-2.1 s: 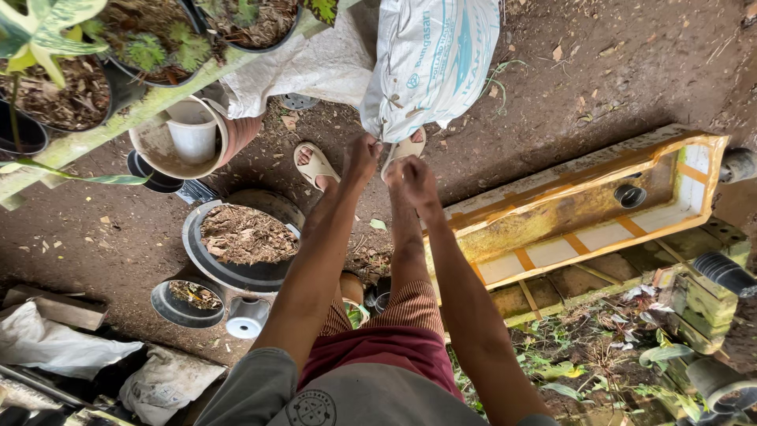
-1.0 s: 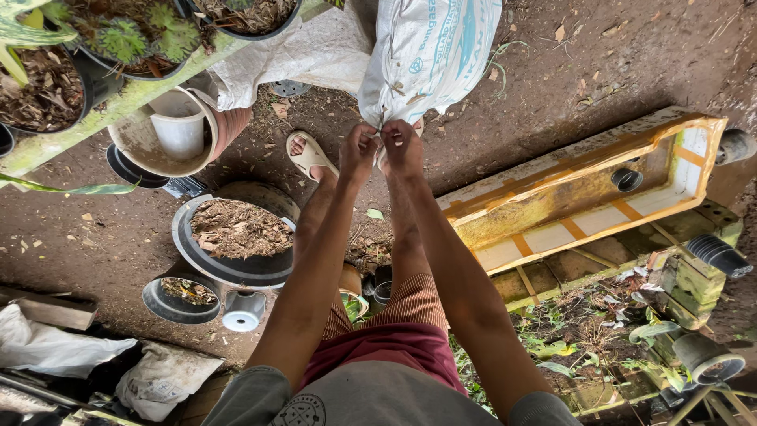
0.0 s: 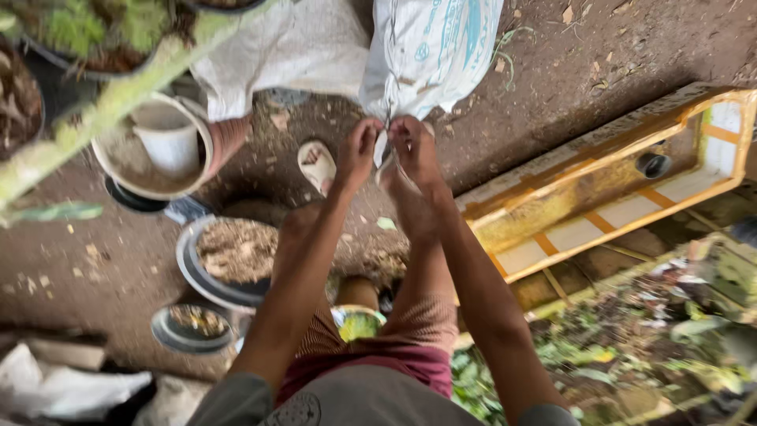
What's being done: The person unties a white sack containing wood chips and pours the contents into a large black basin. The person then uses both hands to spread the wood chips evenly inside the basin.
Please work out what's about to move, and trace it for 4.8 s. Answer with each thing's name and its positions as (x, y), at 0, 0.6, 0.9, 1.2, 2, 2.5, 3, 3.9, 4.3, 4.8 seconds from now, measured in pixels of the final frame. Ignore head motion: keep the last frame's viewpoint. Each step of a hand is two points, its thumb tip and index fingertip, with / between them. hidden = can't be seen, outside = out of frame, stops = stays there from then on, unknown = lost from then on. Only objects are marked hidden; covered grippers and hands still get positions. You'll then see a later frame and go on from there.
white sack with blue print: (431, 50) (415, 55) (412, 63) (415, 80) (416, 89) (415, 87) (419, 85) (416, 81) (415, 83) (414, 87)
thin gray string: hidden hidden hidden (388, 170) (377, 124) (378, 130) (380, 127) (375, 130) (377, 129) (380, 135)
left hand: (375, 137)/(380, 132) (379, 145)/(380, 134) (381, 150)/(380, 142) (381, 148)/(382, 138) (375, 113)/(372, 115) (376, 109)/(375, 110) (379, 105)/(374, 112) (375, 102)/(378, 103) (380, 103)/(377, 106) (379, 106)/(377, 110)

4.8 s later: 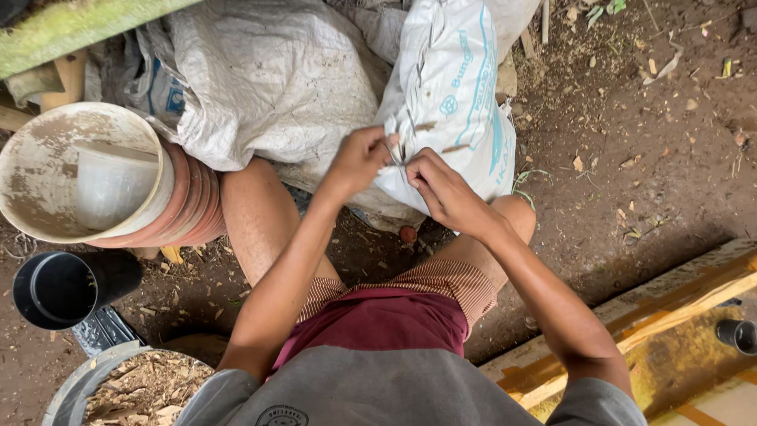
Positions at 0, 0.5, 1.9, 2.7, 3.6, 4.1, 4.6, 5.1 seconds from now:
white sack with blue print: (450, 106) (448, 110) (448, 112) (449, 106) (446, 105) (445, 105) (438, 96) (438, 96)
left hand: (399, 143)/(395, 157) (397, 146)/(394, 159) (393, 146)/(391, 160) (395, 141)/(397, 155) (397, 146)/(395, 156) (383, 145)/(382, 153) (375, 218)/(385, 185) (352, 152)/(365, 131)
right hand: (413, 181)/(413, 175) (405, 176)/(402, 167) (414, 171)/(414, 163) (415, 171)/(408, 162) (412, 187)/(416, 182) (430, 247)/(447, 245) (350, 226)/(359, 224) (412, 135)/(396, 122)

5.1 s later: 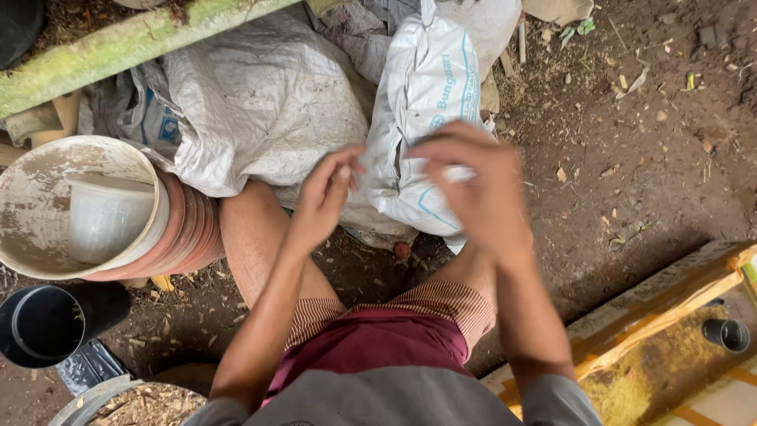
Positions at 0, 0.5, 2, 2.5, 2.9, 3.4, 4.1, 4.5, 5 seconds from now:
white sack with blue print: (428, 116) (433, 135) (431, 152) (436, 149) (436, 150) (442, 163) (434, 155) (435, 152) (439, 159)
thin gray string: hidden (364, 186) (334, 209) (391, 132) (384, 136) (381, 128) (376, 117) (461, 27) hidden
left hand: (352, 174)/(365, 154) (350, 181)/(354, 176) (354, 128)/(342, 125) (352, 130)/(340, 125) (351, 128)/(342, 126) (371, 124)/(358, 112) (339, 115)/(336, 122) (342, 116)/(336, 119) (386, 108)/(366, 80)
right hand: (415, 161)/(399, 149) (393, 189)/(401, 187) (387, 96)/(393, 92) (377, 66)/(383, 59) (375, 59)/(383, 61) (398, 83)/(385, 88) (384, 96)/(393, 94) outside (379, 82)/(347, 78)

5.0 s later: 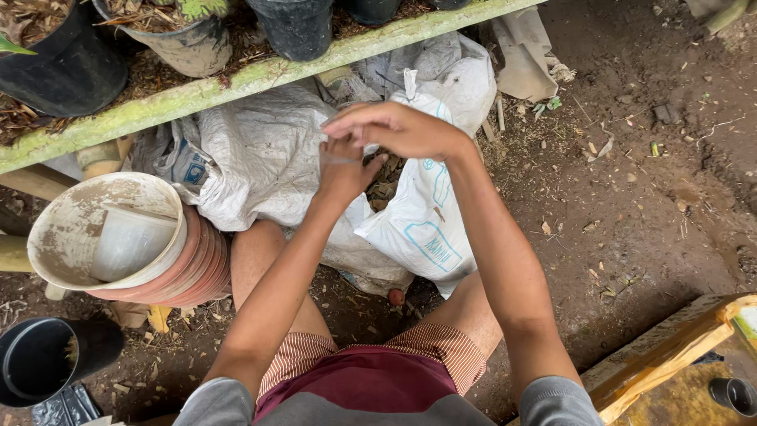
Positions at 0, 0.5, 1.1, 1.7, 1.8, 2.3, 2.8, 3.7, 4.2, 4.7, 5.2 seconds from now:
thin gray string: hidden hidden (403, 108) (364, 107) (358, 107) (327, 106) (337, 109) (402, 130) (410, 119) (420, 104) (401, 111)
left hand: (379, 156)/(363, 134) (358, 132)/(351, 129) (344, 128)/(339, 129) (377, 135)/(369, 113) (385, 130)/(375, 106) (359, 111)/(354, 110) (369, 123)/(359, 109) (387, 105)/(375, 97) (285, 125)/(285, 110) (417, 114)/(432, 95) (388, 126)/(380, 140)
right hand: (372, 132)/(346, 128) (395, 137)/(394, 123) (433, 120)/(432, 104) (403, 134)/(379, 102) (348, 166)/(309, 121) (423, 134)/(433, 132) (421, 139)/(441, 149) (409, 112)/(407, 106) (403, 126)/(411, 123) (441, 106)/(453, 113) (420, 131)/(437, 125)

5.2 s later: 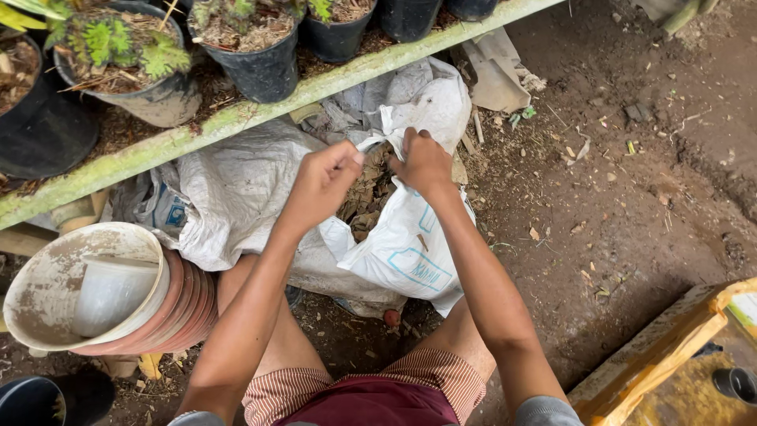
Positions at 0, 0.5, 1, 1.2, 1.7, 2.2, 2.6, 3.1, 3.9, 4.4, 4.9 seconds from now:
thin gray string: (368, 144) (334, 177) (321, 193) (317, 197) (309, 207) (312, 195) (313, 192) (374, 132) (383, 136) (387, 140) (428, 138)
left hand: (357, 159)/(351, 174) (296, 198)/(294, 202) (394, 144)/(386, 149) (392, 144)/(378, 135) (377, 150)/(377, 133) (381, 156)/(383, 135) (383, 134)/(370, 126) (375, 137)/(358, 122) (385, 143)/(366, 127) (382, 151)/(377, 126) (383, 145)/(386, 131)
right hand: (393, 158)/(409, 151) (418, 144)/(423, 149) (387, 177)/(396, 177) (397, 160)/(398, 161) (388, 134)/(394, 135) (387, 147)/(396, 155) (397, 133)/(394, 125) (388, 136)/(387, 139) (393, 136)/(391, 138) (397, 146)/(397, 137) (485, 137)/(471, 124)

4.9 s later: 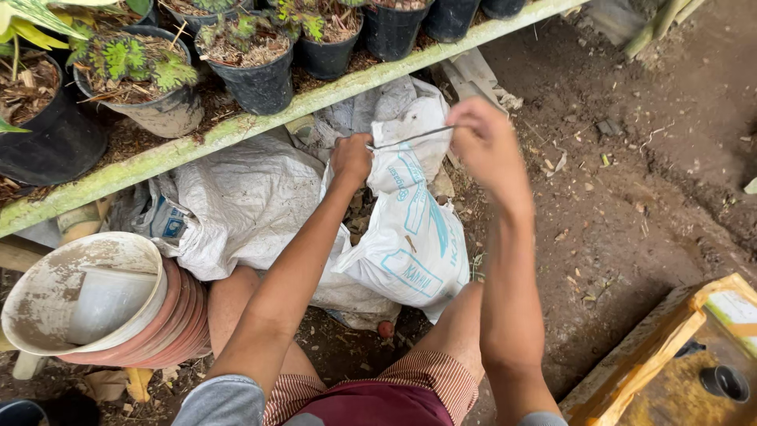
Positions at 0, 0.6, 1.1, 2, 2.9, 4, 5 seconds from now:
white sack with blue print: (402, 227) (401, 233) (398, 248) (401, 242) stops
thin gray string: (412, 137) (404, 161) (400, 175) (413, 197) (414, 195) (411, 194) (412, 200)
left hand: (372, 153)/(374, 140) (372, 157)/(380, 142) (388, 178)/(386, 165) (382, 158)/(381, 136) (382, 164)/(382, 159) (379, 168)/(379, 165) (370, 165)/(375, 163)
right hand: (462, 135)/(449, 124) (384, 154)/(399, 140) (410, 172)/(410, 180) (393, 174)/(391, 169) (401, 165)/(404, 161) (404, 165)/(400, 161) (390, 144)/(392, 147)

